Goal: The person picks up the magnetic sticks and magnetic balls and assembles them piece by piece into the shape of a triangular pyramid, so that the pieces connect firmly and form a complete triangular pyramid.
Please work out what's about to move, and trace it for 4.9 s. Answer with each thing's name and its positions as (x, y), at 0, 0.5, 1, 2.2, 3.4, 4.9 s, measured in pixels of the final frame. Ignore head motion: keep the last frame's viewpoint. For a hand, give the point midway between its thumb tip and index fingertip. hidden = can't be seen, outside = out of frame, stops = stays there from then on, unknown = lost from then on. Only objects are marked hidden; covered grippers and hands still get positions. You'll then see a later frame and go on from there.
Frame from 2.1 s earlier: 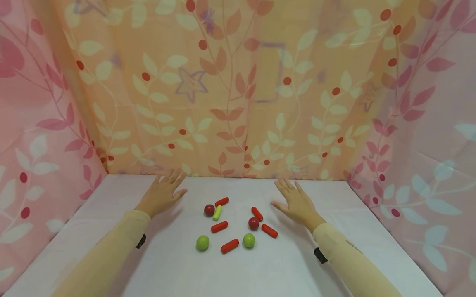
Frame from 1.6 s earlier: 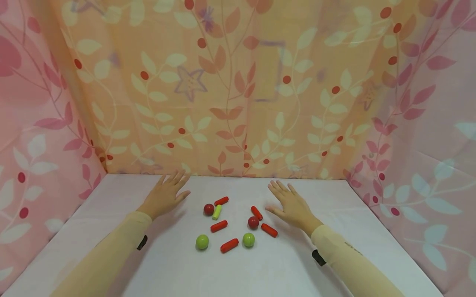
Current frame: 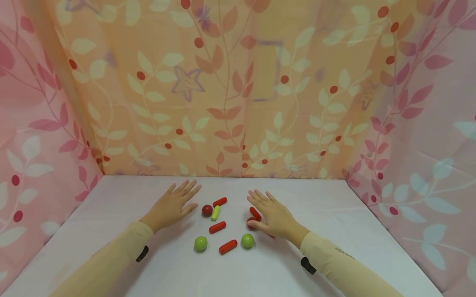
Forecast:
left hand: (197, 198) (199, 203) (200, 208) (201, 215) (199, 228) (203, 244)
right hand: (247, 211) (242, 215) (237, 214) (226, 219) (218, 217) (216, 228)

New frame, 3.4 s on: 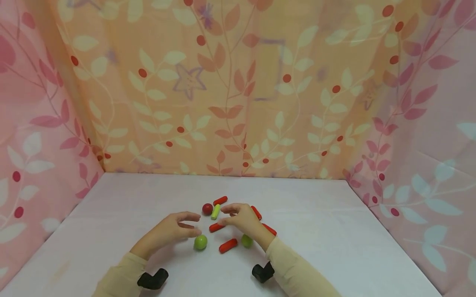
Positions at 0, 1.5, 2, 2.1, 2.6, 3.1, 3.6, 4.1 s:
green magnetic ball: (200, 243) (201, 242) (201, 242) (201, 241) (202, 228) (209, 220) (213, 217) (217, 216)
red magnetic stick: (217, 226) (217, 227) (217, 226) (218, 224) (228, 219) (234, 217) stops
left hand: (199, 227) (203, 243) (202, 243) (202, 242) (203, 228) (208, 221) (214, 217) (217, 216)
right hand: (218, 216) (216, 227) (216, 226) (218, 225) (229, 220) (235, 219) stops

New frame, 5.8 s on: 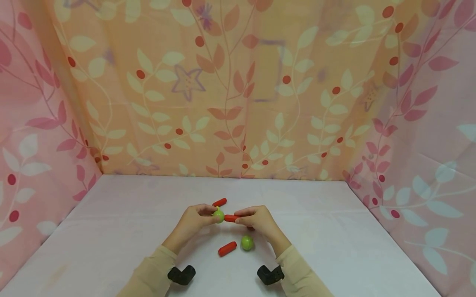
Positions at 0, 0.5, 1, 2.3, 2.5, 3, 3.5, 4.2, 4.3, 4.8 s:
green magnetic ball: (219, 216) (219, 216) (220, 216) (222, 216) (221, 216) (222, 216) (223, 216) (227, 212) stops
left hand: (219, 215) (220, 217) (219, 216) (221, 216) (221, 215) (221, 215) (221, 214) (219, 223) (219, 226) (222, 237)

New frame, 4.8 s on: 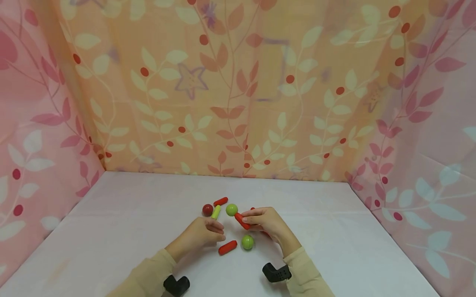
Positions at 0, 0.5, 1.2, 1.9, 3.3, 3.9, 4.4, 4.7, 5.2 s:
red magnetic stick: (228, 247) (228, 247) (229, 248) (224, 233) (221, 224) (223, 223) stops
left hand: (223, 236) (226, 245) (228, 250) (223, 236) (221, 225) stops

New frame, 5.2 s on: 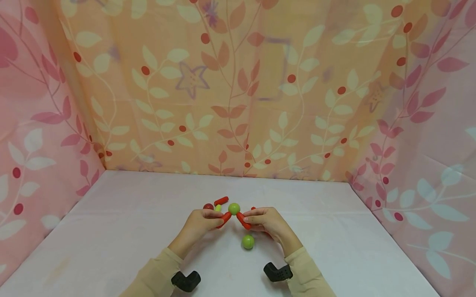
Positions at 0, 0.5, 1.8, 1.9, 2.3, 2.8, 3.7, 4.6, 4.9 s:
green magnetic ball: (234, 209) (234, 208) (235, 209) (236, 209) (235, 209) (236, 211) (240, 214) stops
red magnetic stick: (244, 221) (243, 221) (243, 222) (243, 222) (243, 224) (244, 226) (245, 229) (243, 232) (244, 233)

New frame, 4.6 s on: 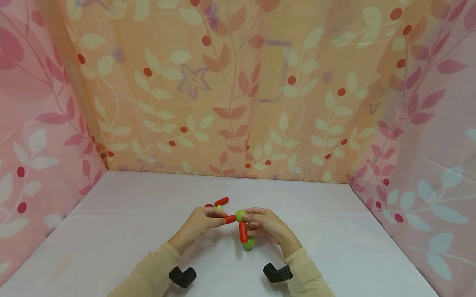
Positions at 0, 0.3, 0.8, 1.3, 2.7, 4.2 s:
green magnetic ball: (241, 216) (242, 216) (243, 217) (244, 216) (263, 210) (269, 214)
red magnetic stick: (243, 233) (244, 233) (243, 234) (245, 233) (262, 226) (268, 230)
red magnetic stick: (228, 219) (229, 219) (229, 219) (231, 217) (249, 209) (255, 214)
left hand: (226, 221) (227, 220) (227, 218) (228, 217) (241, 233) (246, 240)
right hand: (240, 217) (240, 218) (240, 219) (242, 218) (262, 210) (269, 214)

